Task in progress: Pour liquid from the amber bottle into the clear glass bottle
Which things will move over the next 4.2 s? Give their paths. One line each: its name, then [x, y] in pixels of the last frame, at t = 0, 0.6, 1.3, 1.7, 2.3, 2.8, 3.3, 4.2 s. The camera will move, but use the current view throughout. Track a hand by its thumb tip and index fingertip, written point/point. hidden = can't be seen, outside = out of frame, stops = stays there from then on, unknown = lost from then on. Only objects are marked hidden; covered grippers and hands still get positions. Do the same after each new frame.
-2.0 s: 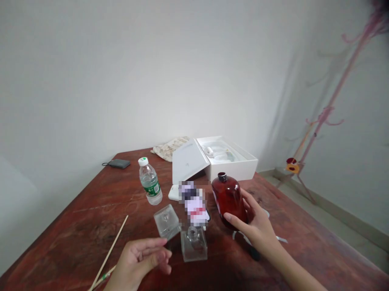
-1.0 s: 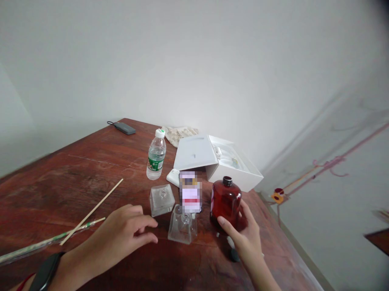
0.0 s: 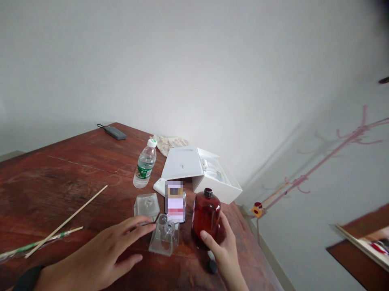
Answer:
amber bottle: [206, 217] [202, 228] [198, 233] [197, 234] [195, 236] stops
left hand: [134, 252]/[153, 229] [128, 271]/[158, 239] [131, 267]/[157, 233] [131, 270]/[160, 237] [132, 265]/[155, 230] [131, 270]/[158, 236] [133, 272]/[159, 243] [135, 267]/[155, 225]
right hand: [200, 231]/[209, 208] [210, 242]/[202, 212] [208, 246]/[197, 222] [208, 245]/[192, 217] [207, 247]/[193, 224] [205, 246]/[193, 222] [204, 249]/[193, 224] [205, 247]/[191, 217]

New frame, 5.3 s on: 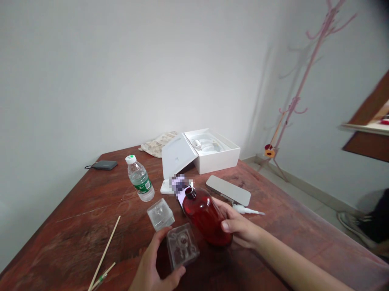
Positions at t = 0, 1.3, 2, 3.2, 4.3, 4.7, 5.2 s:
amber bottle: [207, 217] [219, 190] [217, 191] [216, 194] [215, 199] [215, 200] [216, 204]
left hand: [174, 266]/[170, 232] [172, 260]/[164, 226] [172, 261]/[165, 227] [171, 264]/[165, 229] [176, 279]/[171, 233] [178, 275]/[172, 231] [178, 276]/[173, 231]
right hand: [223, 229]/[199, 202] [229, 189]/[215, 187] [229, 191]/[215, 188] [226, 192]/[216, 189] [225, 194]/[215, 195] [225, 204]/[217, 196] [224, 194]/[215, 198]

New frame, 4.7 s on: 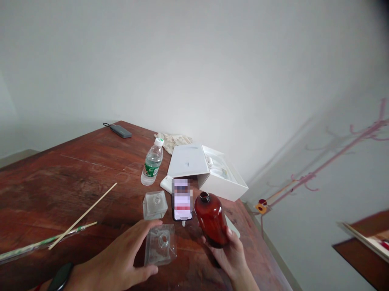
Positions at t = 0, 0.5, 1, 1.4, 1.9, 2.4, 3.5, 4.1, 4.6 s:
amber bottle: [211, 219] [211, 224] [202, 230] [200, 229] [199, 231] [200, 231] [202, 230] stops
left hand: [149, 267]/[163, 224] [149, 268]/[164, 224] [149, 259]/[160, 218] [148, 259]/[160, 217] stops
right hand: [222, 229]/[214, 218] [224, 219]/[211, 218] [218, 224]/[207, 214] [216, 225]/[206, 213] [215, 226]/[207, 210] [215, 227]/[208, 206] [220, 228]/[212, 203] [220, 229]/[215, 210] [221, 228]/[215, 211]

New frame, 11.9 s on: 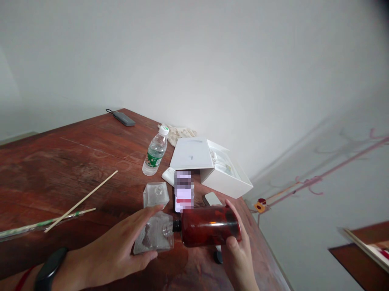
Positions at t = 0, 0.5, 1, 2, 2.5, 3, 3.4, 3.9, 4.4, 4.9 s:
left hand: [147, 253]/[161, 208] [147, 258]/[163, 213] [147, 261]/[165, 217] [148, 267]/[166, 216] [145, 266]/[162, 215] [146, 263]/[165, 222] [148, 264]/[165, 221] [159, 263]/[169, 222] [149, 265]/[168, 220] [146, 269]/[166, 221]

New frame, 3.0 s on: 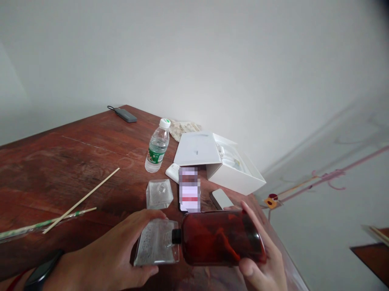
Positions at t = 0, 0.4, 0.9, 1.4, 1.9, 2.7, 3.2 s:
amber bottle: [219, 238] [220, 237] [219, 237] [218, 235] [217, 234] [220, 235] [205, 237]
left hand: [148, 268]/[169, 223] [151, 270]/[168, 222] [161, 270]/[172, 224] [152, 272]/[172, 222] [148, 276]/[169, 222] [149, 275]/[169, 224] [141, 259]/[160, 216]
right hand: [246, 266]/[239, 206] [242, 264]/[239, 201] [241, 267]/[240, 199] [236, 265]/[240, 197] [232, 268]/[239, 196] [241, 256]/[238, 202] [222, 261]/[216, 218]

